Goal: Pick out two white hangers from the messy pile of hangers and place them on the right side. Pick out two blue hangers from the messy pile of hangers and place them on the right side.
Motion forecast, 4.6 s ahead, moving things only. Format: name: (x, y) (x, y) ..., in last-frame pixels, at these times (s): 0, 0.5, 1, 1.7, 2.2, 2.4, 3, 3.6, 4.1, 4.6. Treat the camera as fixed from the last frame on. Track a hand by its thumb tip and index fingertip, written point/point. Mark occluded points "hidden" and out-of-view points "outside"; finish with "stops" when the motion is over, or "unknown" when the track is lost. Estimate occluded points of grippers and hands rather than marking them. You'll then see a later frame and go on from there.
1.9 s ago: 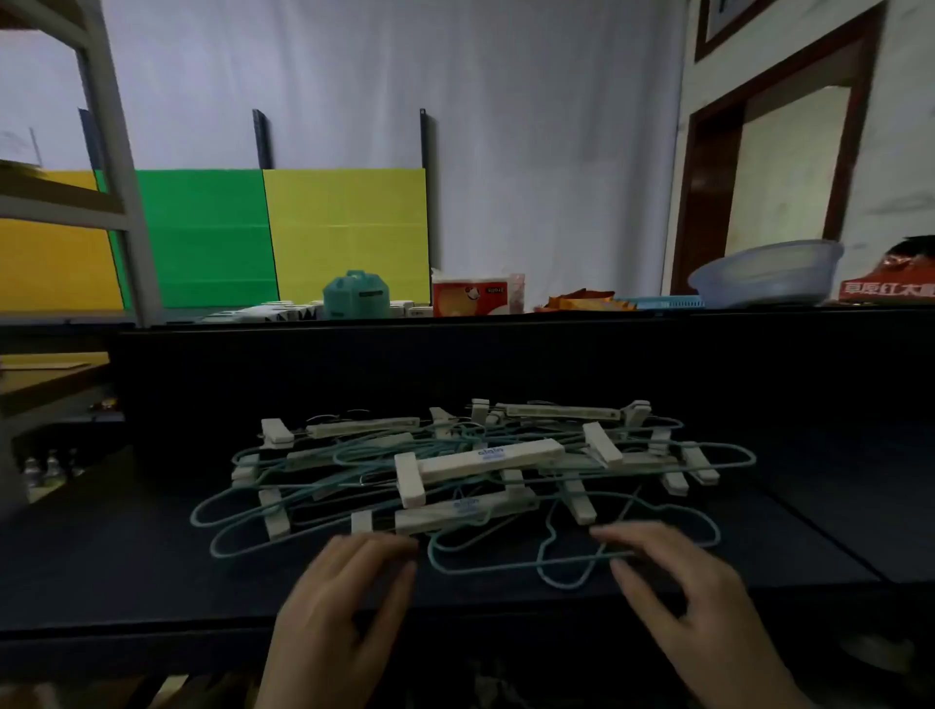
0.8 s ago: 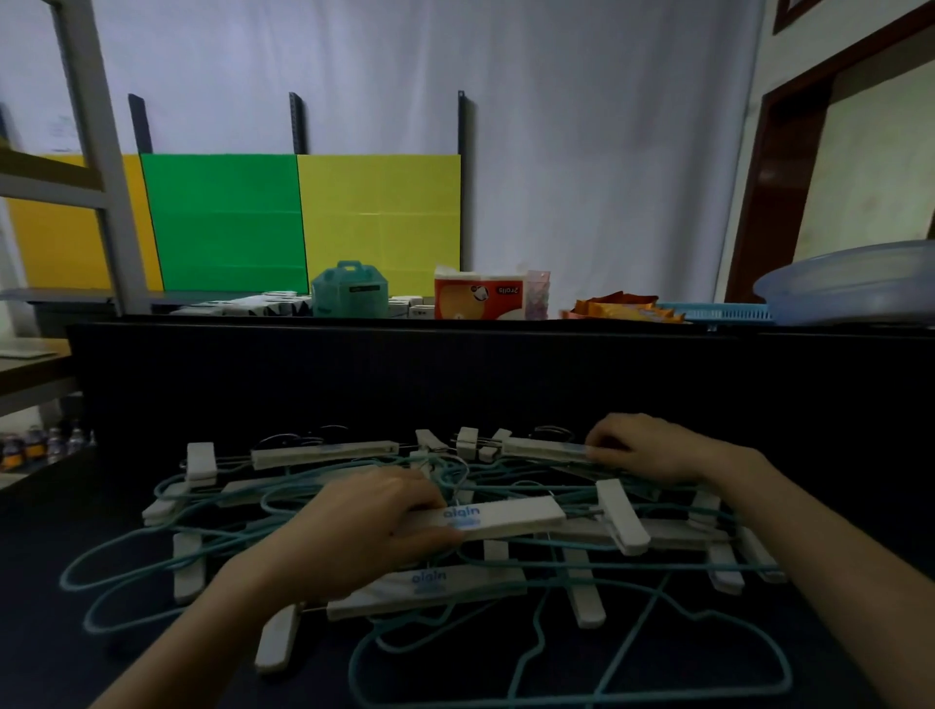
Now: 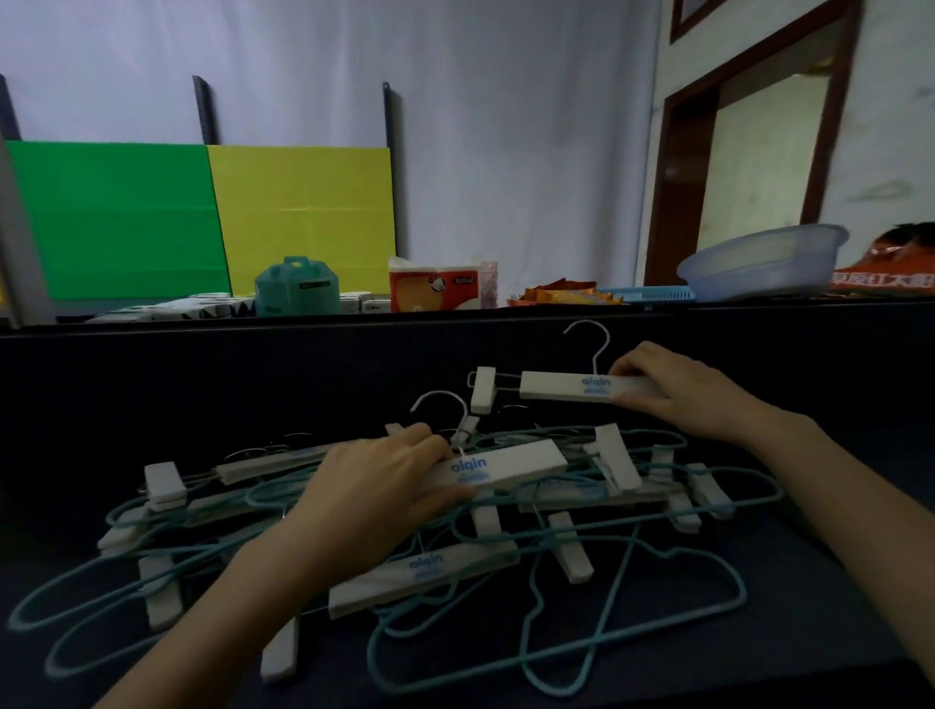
white clip hanger: (470, 471) (603, 456) outside outside outside outside outside stops
white clip hanger: (595, 387) (765, 389) outside outside outside outside outside outside outside outside
left hand: (480, 487)/(459, 457) (618, 476)/(591, 434) outside outside outside outside outside outside outside outside
right hand: (609, 393)/(604, 371) (788, 400)/(783, 375) outside outside outside outside outside outside outside outside

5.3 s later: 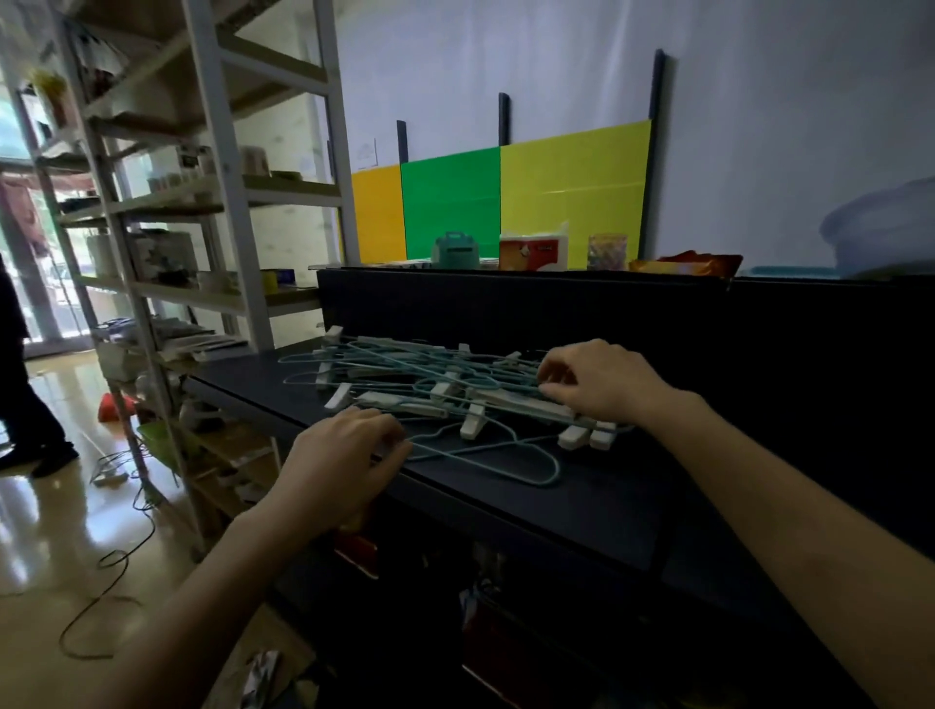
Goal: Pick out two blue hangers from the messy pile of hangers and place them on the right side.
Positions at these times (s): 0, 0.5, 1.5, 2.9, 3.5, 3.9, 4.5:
blue wire hanger: hidden (545, 375) (527, 329) outside outside outside outside
blue wire hanger: hidden (398, 361) (415, 365) outside outside outside outside
left hand: (417, 436)/(413, 427) (390, 368)/(391, 365) (397, 365)/(428, 350) outside outside outside (854, 502)/(814, 487)
right hand: (533, 379)/(535, 374) (515, 376)/(542, 352) (505, 350)/(554, 322) outside outside outside outside

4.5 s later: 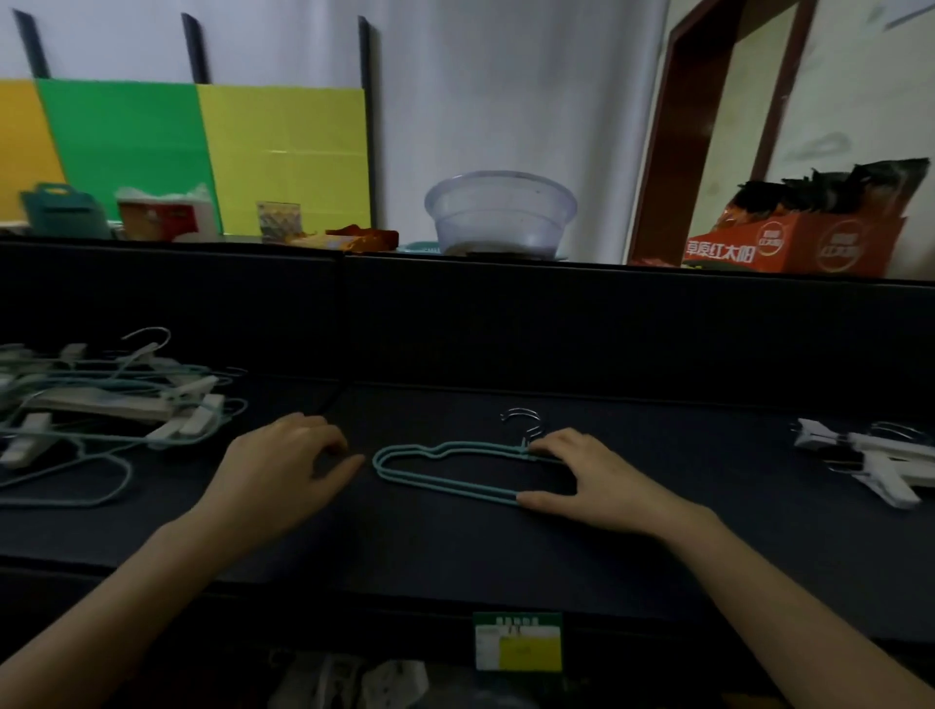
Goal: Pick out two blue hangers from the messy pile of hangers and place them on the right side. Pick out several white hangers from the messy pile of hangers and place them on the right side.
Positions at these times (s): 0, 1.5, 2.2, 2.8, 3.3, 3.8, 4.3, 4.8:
blue wire hanger: (124, 405) (124, 405) (84, 391) hidden hidden hidden hidden hidden
left hand: (370, 448)/(357, 440) outside outside unknown
right hand: (513, 496)/(519, 438) outside/(16, 395) outside/(109, 359) unknown

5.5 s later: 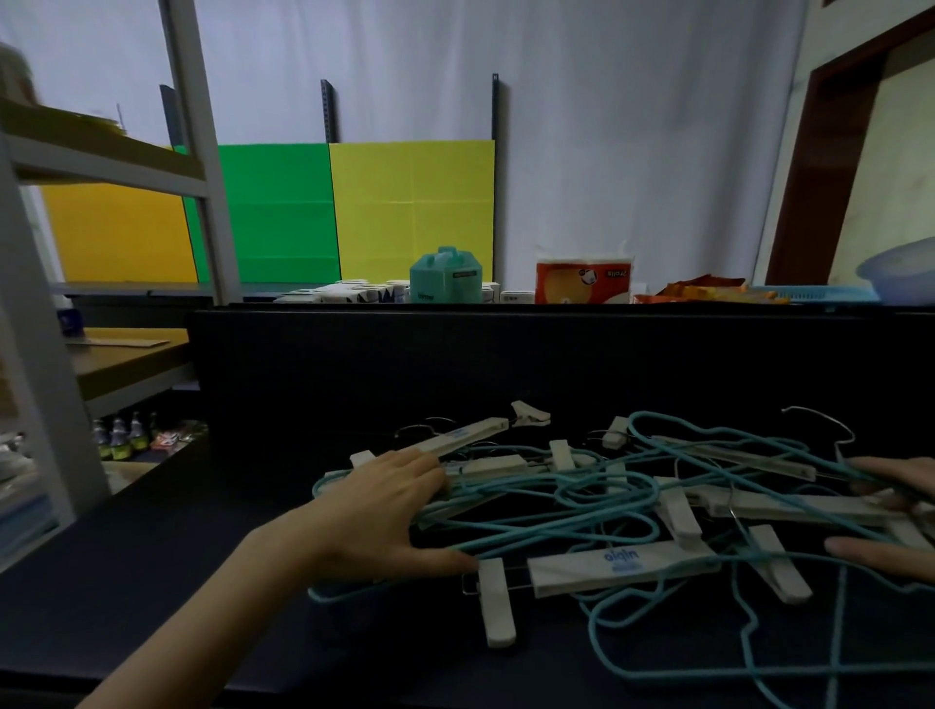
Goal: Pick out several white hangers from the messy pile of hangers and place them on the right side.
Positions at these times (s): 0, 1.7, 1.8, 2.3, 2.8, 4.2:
blue wire hanger: hidden (814, 505) (816, 506) (815, 505) (803, 506) outside
white clip hanger: (453, 440) (467, 400) (474, 393) (478, 431) (476, 435) outside

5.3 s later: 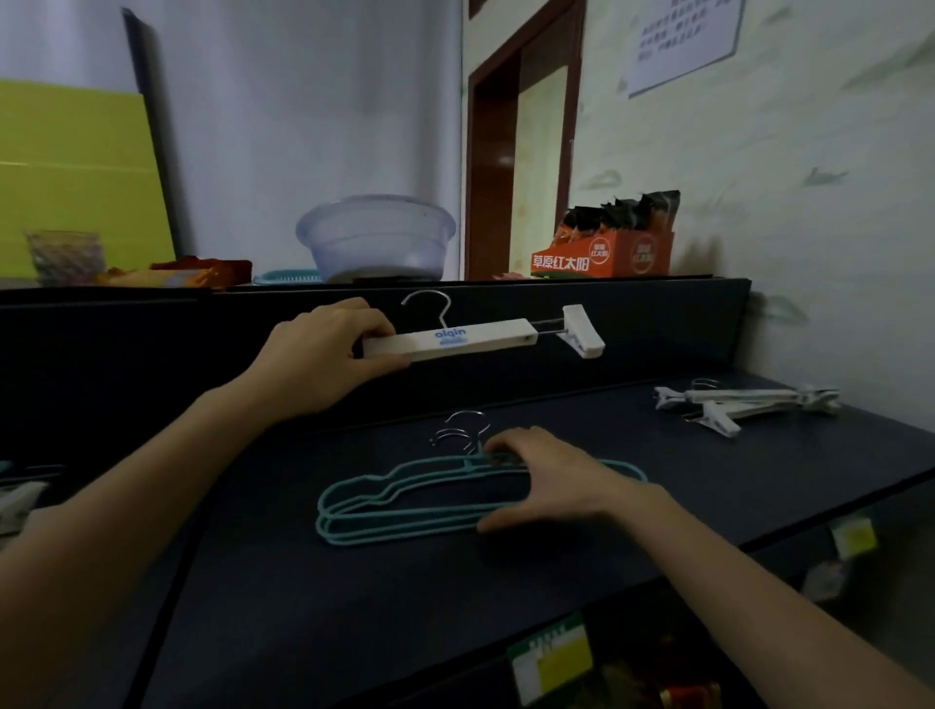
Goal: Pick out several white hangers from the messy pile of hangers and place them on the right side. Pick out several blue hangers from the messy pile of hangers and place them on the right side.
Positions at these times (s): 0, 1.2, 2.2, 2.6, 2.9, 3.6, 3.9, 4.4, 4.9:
white clip hanger: (450, 341) (748, 380) hidden hidden hidden hidden hidden hidden hidden
left hand: (411, 350)/(400, 327) (733, 382)/(704, 380) (480, 572)/(443, 568) outside unknown
right hand: (476, 526)/(477, 447) (873, 419)/(849, 410) (614, 490)/(571, 463) outside outside outside outside outside outside

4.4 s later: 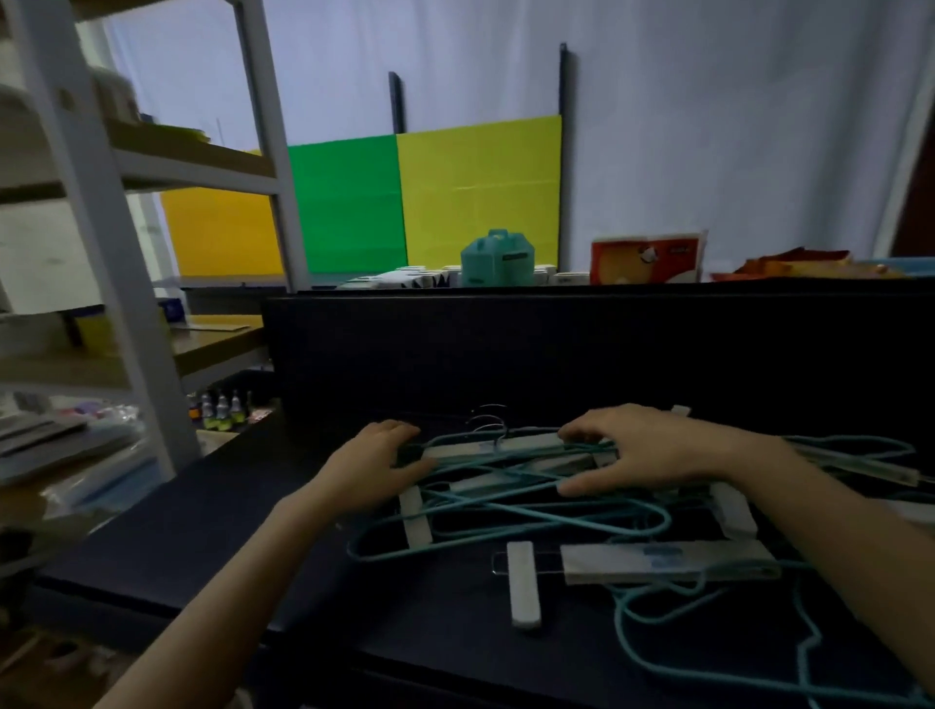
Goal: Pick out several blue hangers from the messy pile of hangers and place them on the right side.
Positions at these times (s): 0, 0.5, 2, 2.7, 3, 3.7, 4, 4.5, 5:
blue wire hanger: (504, 465) (484, 457) (479, 428) (683, 390) outside outside outside outside outside
blue wire hanger: (511, 494) (513, 488) (521, 456) outside outside hidden hidden outside outside
left hand: (437, 456)/(422, 420) (448, 455)/(448, 439) (412, 440)/(431, 401) (600, 409)/(594, 358) outside outside outside outside outside
right hand: (554, 486)/(546, 429) (527, 486)/(535, 432) (537, 481)/(544, 391) outside unknown

